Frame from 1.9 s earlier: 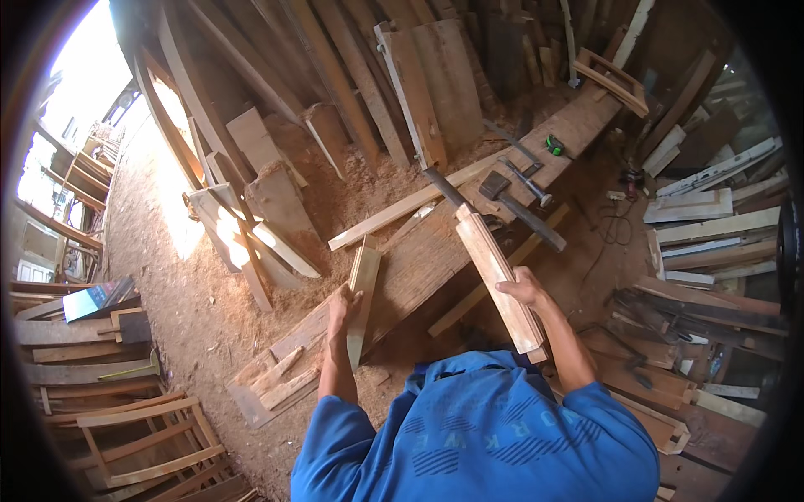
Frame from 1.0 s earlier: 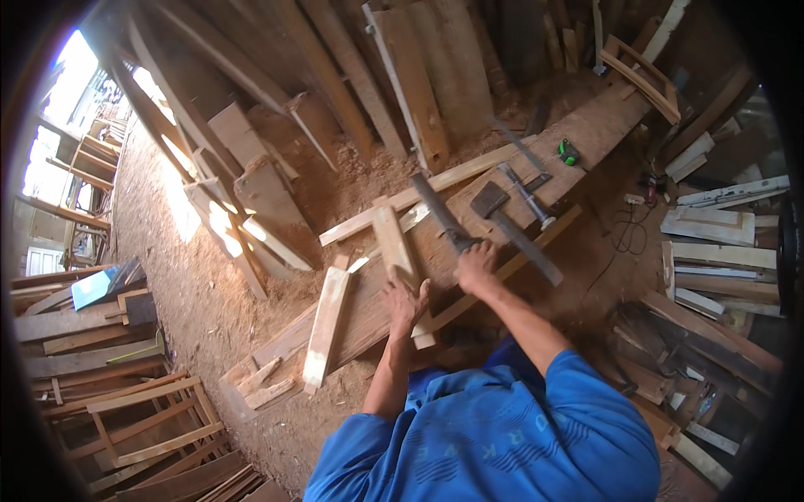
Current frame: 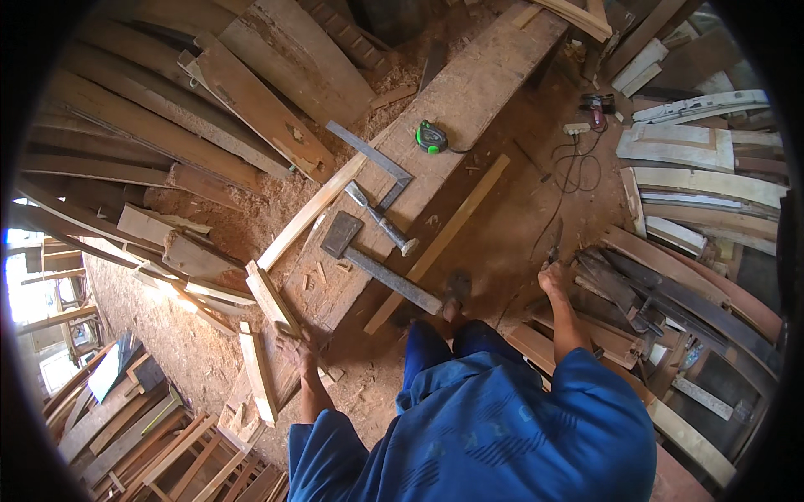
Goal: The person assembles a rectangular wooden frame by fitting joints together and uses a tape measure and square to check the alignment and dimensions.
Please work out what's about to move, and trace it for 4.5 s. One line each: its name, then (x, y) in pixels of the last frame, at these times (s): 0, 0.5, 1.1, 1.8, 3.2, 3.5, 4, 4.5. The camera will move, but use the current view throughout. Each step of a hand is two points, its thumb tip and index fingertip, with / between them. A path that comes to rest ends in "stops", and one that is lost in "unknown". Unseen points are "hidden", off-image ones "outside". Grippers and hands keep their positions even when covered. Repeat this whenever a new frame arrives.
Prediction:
hand saw: (554, 247) (511, 222) stops
metal chisel: (381, 218) (381, 218) (361, 227) (514, 280) hidden (521, 252) stops
dark mallet: (377, 266) (377, 266) (374, 265) (514, 318) hidden (501, 254) stops
green and black tape measure: (431, 137) (431, 137) (431, 137) (431, 137) (431, 137) (426, 138) (478, 84) (478, 84)
metal try square: (379, 159) (379, 159) (379, 159) (379, 159) (375, 170) (375, 170) (372, 171) (366, 180)
left hand: (303, 328)/(272, 325) (307, 327)/(277, 325) (312, 326)/(280, 323) (337, 269)/(311, 258) (380, 230)/(362, 215) (380, 225)/(370, 214) (386, 228)/(374, 217) (372, 227)/(350, 214)
right hand: (541, 271)/(550, 273) (405, 234)/(413, 204) (381, 272)/(381, 247) (503, 316)/(514, 307) (512, 201)/(520, 191) (423, 165)/(420, 128) (507, 99)/(522, 87) (452, 244)/(458, 242)

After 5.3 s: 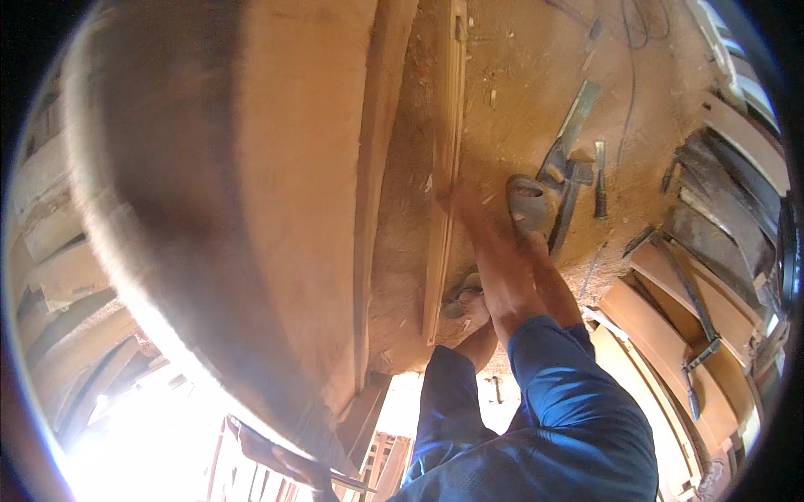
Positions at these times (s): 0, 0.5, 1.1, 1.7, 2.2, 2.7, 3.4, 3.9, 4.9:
metal try square: (194, 371) (183, 358) (183, 358) (183, 358) (222, 328) (135, 72) (140, 63) stops
long grooved wooden stile with mortises: (446, 176) (526, 204) outside (273, 428) (259, 413) (318, 392) (366, 432) (409, 458) (343, 415)
left hand: (276, 440)/(239, 425) (318, 437)/(249, 416) (428, 463)/(393, 460) (391, 494)/(386, 477) outside/(374, 485) (353, 463)/(347, 442) (336, 442)/(345, 428) (394, 476)/(385, 453) (338, 441)/(339, 437)
right hand: (438, 190)/(451, 183) (460, 341)/(475, 314) outside outside/(394, 497) (316, 383)/(276, 356) (260, 271)/(217, 211) (250, 458)/(222, 440) (326, 454)/(314, 452) unknown

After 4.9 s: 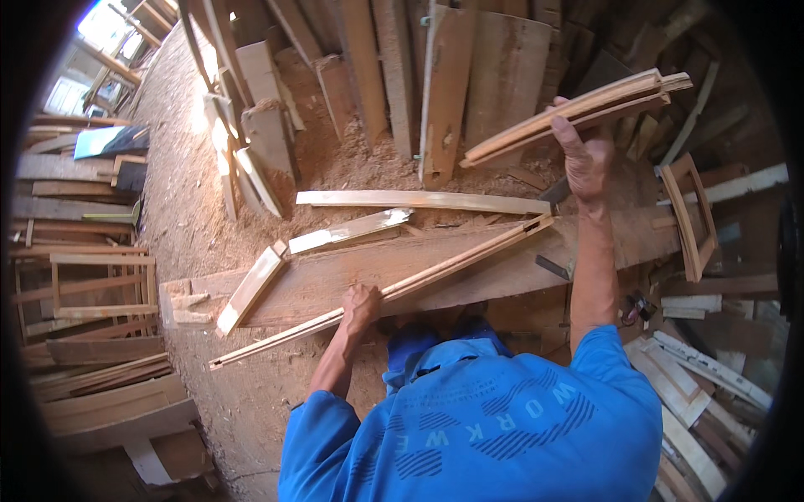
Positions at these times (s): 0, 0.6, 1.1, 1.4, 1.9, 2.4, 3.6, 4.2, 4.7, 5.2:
short wooden rail with tenons: (572, 115) (603, 182) (613, 182) (619, 205) (564, 197) (573, 195) (559, 229) stops
long grooved wooden stile with mortises: (383, 295) (405, 289) (404, 288) (393, 290) (403, 286) (404, 288) (364, 302) (358, 307) (357, 307) (351, 310)
left hand: (374, 301)/(371, 301) (468, 279)/(464, 246) (517, 257)/(512, 223) (520, 251)/(520, 227) (522, 246)/(516, 231) (523, 247)/(521, 231) (417, 294)/(415, 272) (248, 279)/(243, 291) (240, 286)/(246, 309) (234, 281)/(227, 294)
right hand: (557, 121)/(566, 102) (562, 197)/(584, 179) (557, 201)/(581, 180) (553, 225)/(577, 198) (557, 234)/(550, 217) (539, 241)/(534, 232) (422, 287)/(415, 265) (437, 291)/(431, 274) stops

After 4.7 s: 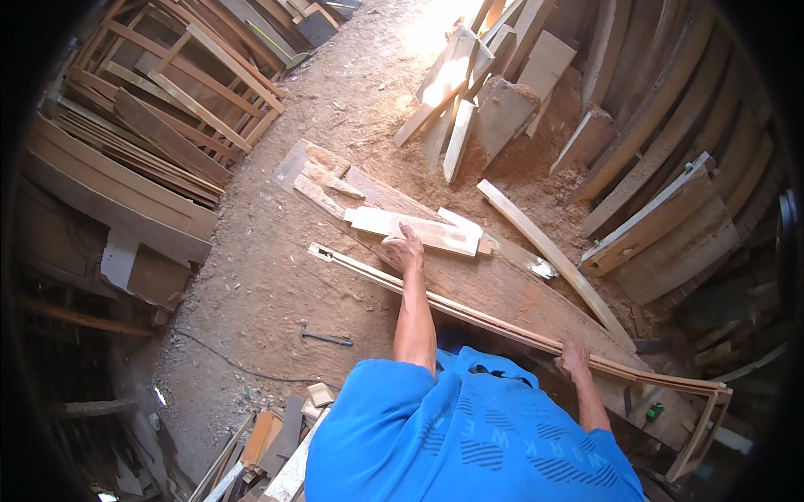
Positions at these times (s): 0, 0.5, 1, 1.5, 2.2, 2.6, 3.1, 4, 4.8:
short wooden rail with tenons and white patch: (417, 231) (407, 226) (438, 236) (417, 246) (393, 228) (348, 215) (254, 213) (284, 215) (420, 222)
long grooved wooden stile with mortises: (484, 321) (477, 320) (479, 318) (484, 310) (494, 306) (495, 302) (486, 295) (485, 286) (481, 292)
left hand: (405, 220)/(382, 241) (406, 212)/(378, 213) (442, 223)/(450, 206) (411, 231)/(411, 220) (359, 228)/(370, 215) (312, 225)/(322, 209) (240, 221)/(236, 212) (261, 221)/(260, 214) (410, 207)/(394, 213)
right hand: (559, 359)/(563, 344) (557, 355)/(559, 340) (558, 358)/(563, 343) (561, 355)/(565, 339) (573, 352)/(573, 339) (572, 355)/(575, 341) (570, 347)/(572, 329) stops

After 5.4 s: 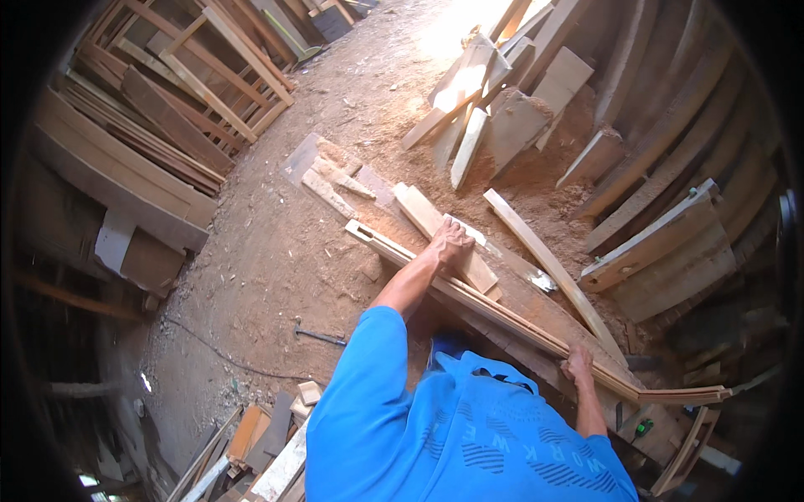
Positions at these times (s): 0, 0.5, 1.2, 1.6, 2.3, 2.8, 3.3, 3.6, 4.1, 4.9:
short wooden rail with tenons and white patch: (446, 241) (378, 129) (322, 169) (329, 164) (339, 184) (346, 183) (332, 191) (313, 206) (277, 227) (258, 228)
long grooved wooden stile with mortises: (492, 309) (492, 308) (491, 306) (490, 305) (492, 311) (512, 309) (512, 307) (512, 315) (462, 323) (462, 362)
long pale wooden stile: (557, 272) (557, 272) (557, 272) (557, 272) (557, 272) (557, 272) (557, 272) (566, 270) (547, 267) (521, 290)
left hand: (462, 254)/(471, 241) (412, 137)/(379, 111) (343, 168)/(320, 151) (348, 164)/(327, 143) (365, 193)/(342, 166) (364, 192)/(337, 159) (323, 152)/(310, 145) (257, 163)/(299, 144) (259, 172)/(276, 146) (237, 167)/(252, 150)

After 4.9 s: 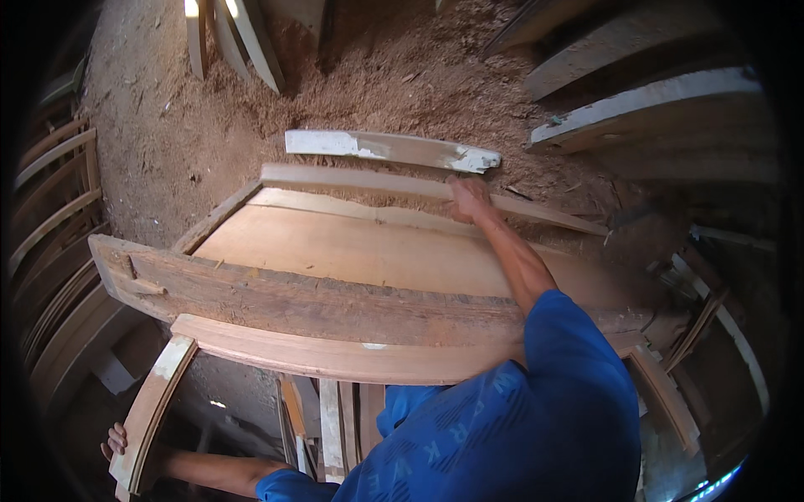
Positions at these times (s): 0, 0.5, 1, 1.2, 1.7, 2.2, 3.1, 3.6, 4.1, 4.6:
short wooden rail with tenons: (666, 395) (666, 395) (666, 395) (666, 395) (666, 395) (666, 395) (666, 395) (666, 395) (677, 394) (681, 355)
short wooden rail with tenons and white patch: (151, 414) (146, 403) (135, 362) (139, 375) (143, 395) (148, 286) (129, 318) outside stops
long grooved wooden stile with mortises: (389, 358) (403, 344) (351, 450) (344, 487) (437, 189) stops
long pale wooden stile: (440, 192) (335, 229) (214, 245) (153, 374) (261, 472) outside (505, 463) (536, 433) (659, 412) (693, 375)
left hand: (121, 471)/(103, 443) (129, 476)/(102, 433) (109, 444)/(84, 388) (112, 446)/(88, 410) (107, 452)/(87, 429) (90, 326)/(72, 322) (84, 375)/(68, 352) unknown
right hand: (448, 205)/(454, 187) (346, 294)/(374, 233) outside unknown

